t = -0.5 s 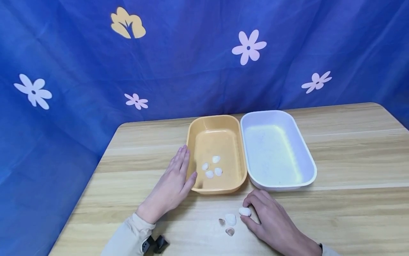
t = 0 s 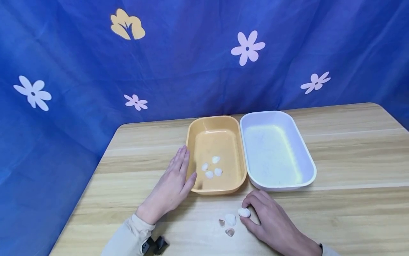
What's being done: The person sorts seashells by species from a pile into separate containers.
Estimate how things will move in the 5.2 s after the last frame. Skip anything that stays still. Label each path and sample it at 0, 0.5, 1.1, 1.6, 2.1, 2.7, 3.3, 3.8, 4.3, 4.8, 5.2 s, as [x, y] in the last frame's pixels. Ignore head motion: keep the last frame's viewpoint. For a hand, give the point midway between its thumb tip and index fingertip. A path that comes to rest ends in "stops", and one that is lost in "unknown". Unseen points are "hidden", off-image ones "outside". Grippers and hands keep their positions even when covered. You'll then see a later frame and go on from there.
white ribbed seashell: [244, 213] [243, 214] [243, 214] [242, 215] [240, 212] [239, 191] [244, 164] [232, 162] [227, 160] [225, 160] [224, 161]
right hand: [232, 215] [231, 216] [231, 217] [230, 219] [228, 216] [226, 194] [231, 165] [220, 164] [215, 163] [213, 162] [211, 164]

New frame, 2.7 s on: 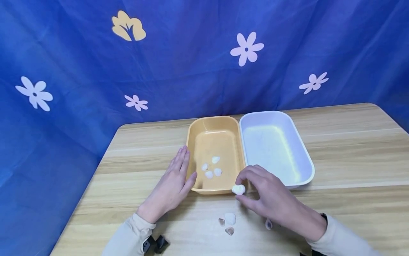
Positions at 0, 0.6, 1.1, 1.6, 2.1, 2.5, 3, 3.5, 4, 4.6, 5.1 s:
white ribbed seashell: [238, 189] [243, 163] [232, 161] [227, 159] [225, 159] [224, 160] [223, 162] [224, 164] stops
right hand: [226, 192] [231, 164] [220, 163] [215, 162] [213, 162] [211, 164] [212, 164] [212, 164] [217, 162] [223, 174] [226, 189]

